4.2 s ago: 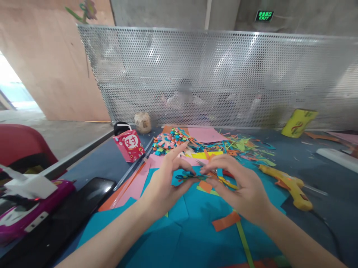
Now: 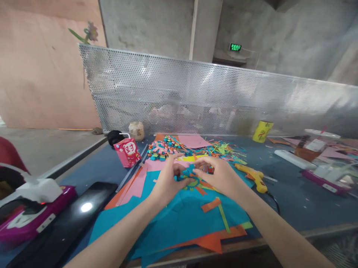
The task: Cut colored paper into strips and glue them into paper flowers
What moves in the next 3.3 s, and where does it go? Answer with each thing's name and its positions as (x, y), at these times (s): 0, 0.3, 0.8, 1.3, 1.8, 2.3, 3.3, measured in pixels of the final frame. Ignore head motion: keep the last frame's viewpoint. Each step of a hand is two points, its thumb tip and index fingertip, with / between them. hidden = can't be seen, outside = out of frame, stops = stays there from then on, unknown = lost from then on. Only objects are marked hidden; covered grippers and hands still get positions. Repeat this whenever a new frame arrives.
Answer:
yellow hot glue gun: (254, 176) (254, 176) (254, 176) (254, 176) (252, 173) (251, 162) (243, 173)
left hand: (193, 179)/(184, 156) (193, 177)/(183, 155) (192, 178)/(183, 156) (187, 174)/(184, 160) (189, 189)/(201, 191) (186, 188)/(199, 190) (185, 183)/(194, 186)
right hand: (195, 170)/(193, 168) (196, 169)/(193, 169) (196, 170)/(192, 167) (212, 162)/(207, 164) (247, 173)/(258, 180) (248, 170)/(256, 166) (247, 193)/(247, 178)

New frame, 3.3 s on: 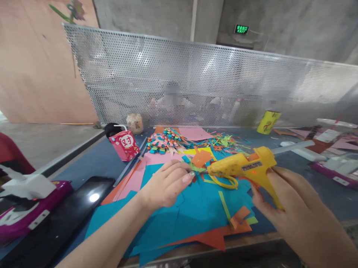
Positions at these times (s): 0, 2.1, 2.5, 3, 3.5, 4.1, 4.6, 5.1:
blue, green and orange paper flower: (196, 170) (188, 164) (186, 165) (189, 168) (190, 168) stops
left hand: (185, 178)/(195, 182) (185, 161)/(164, 135) (182, 167)/(180, 142) (181, 171)/(187, 147) (182, 170)/(192, 152) (187, 171)/(198, 160) (184, 172)/(195, 159) (185, 173)/(191, 151)
right hand: (256, 189)/(256, 173) (252, 157)/(260, 163) (207, 167)/(201, 165) (206, 171)/(201, 172) (208, 174)/(200, 174) (200, 171)/(204, 168) (213, 187)/(206, 185) (212, 189)/(201, 182)

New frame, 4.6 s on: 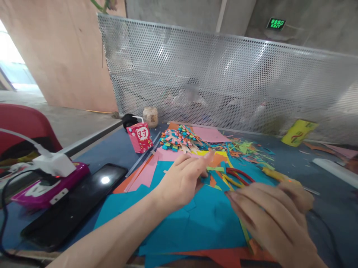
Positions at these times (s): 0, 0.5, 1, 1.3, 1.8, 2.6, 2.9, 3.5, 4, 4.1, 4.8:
blue, green and orange paper flower: (211, 175) (212, 175) (214, 178) (214, 178) (215, 179) (215, 179) (216, 179) (207, 168) (211, 179) (211, 184) (213, 189)
left hand: (202, 176)/(217, 164) (202, 177)/(215, 154) (203, 178)/(220, 166) (204, 178)/(219, 169) (205, 178)/(221, 171) (206, 177)/(221, 172) (206, 177)/(222, 167) (208, 164)/(187, 139) (204, 158)/(197, 142) (207, 165)/(199, 147) (207, 172)/(200, 151)
right hand: (237, 200)/(229, 197) (237, 203)/(224, 192) (230, 189)/(225, 183) (231, 189)/(223, 181) (228, 186)/(225, 175) (227, 185)/(220, 172) (227, 185)/(220, 173) (217, 160)/(215, 153) (216, 171)/(220, 178) (215, 176)/(219, 181) (217, 179)/(222, 184)

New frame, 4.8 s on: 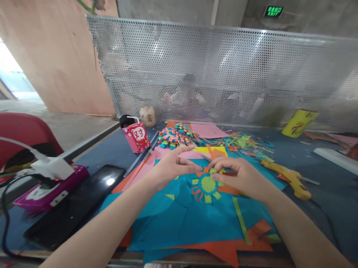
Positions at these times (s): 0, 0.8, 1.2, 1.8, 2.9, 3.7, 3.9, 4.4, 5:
blue, green and orange paper flower: (208, 184) (207, 183) (207, 183) (207, 184) (207, 184) (210, 163) (216, 163) stops
left hand: (201, 168)/(195, 148) (201, 167)/(195, 147) (200, 163)/(195, 146) (201, 165)/(195, 147) (201, 166)/(195, 147) (197, 159)/(187, 134) (201, 181)/(193, 145) (202, 180)/(202, 176) (206, 176)/(206, 180)
right hand: (211, 175)/(216, 178) (211, 175)/(216, 179) (212, 174)/(218, 178) (211, 176)/(219, 181) (211, 176)/(220, 182) (223, 177)/(217, 178) (230, 178)/(221, 182) (227, 177)/(223, 184) (226, 183)/(219, 187)

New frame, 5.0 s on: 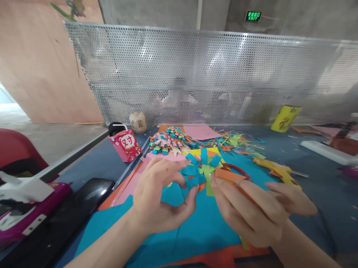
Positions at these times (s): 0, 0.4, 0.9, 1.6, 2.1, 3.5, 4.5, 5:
blue, green and orange paper flower: (206, 170) (206, 174) (199, 165) (202, 167) (204, 169) (207, 167) (210, 193) (210, 193)
left hand: (195, 185)/(194, 190) (174, 155)/(179, 151) (191, 170)/(188, 152) (195, 176)/(191, 154) (198, 177)/(194, 155) (178, 155)/(180, 145) (192, 181)/(190, 142) (193, 183)/(193, 145)
right hand: (218, 189)/(211, 194) (219, 185)/(212, 189) (222, 174)/(216, 158) (207, 174)/(210, 151) (206, 177)/(209, 151) (207, 171)/(216, 177) (212, 192)/(211, 192) (210, 194)/(209, 192)

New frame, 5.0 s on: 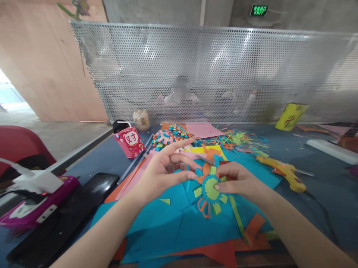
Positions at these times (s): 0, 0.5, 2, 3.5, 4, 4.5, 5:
blue, green and orange paper flower: (211, 188) (211, 188) (201, 166) (189, 158) (184, 182) (189, 186) (189, 186)
wide orange paper strip: (255, 226) (255, 226) (255, 226) (255, 226) (257, 240) (271, 247) (297, 254)
long green paper strip: (238, 218) (238, 218) (238, 218) (238, 218) (238, 218) (255, 244) hidden
left hand: (195, 177)/(195, 140) (195, 174)/(196, 140) (188, 156)/(183, 147) (184, 155)/(175, 138) (183, 173)/(185, 158) (202, 182)/(210, 166) (219, 212)/(216, 178)
right hand: (212, 188)/(211, 187) (212, 188)/(219, 192) (208, 164)/(204, 170) (204, 169)/(204, 173) (256, 243)/(241, 224) outside/(267, 261) (320, 256)/(292, 241)

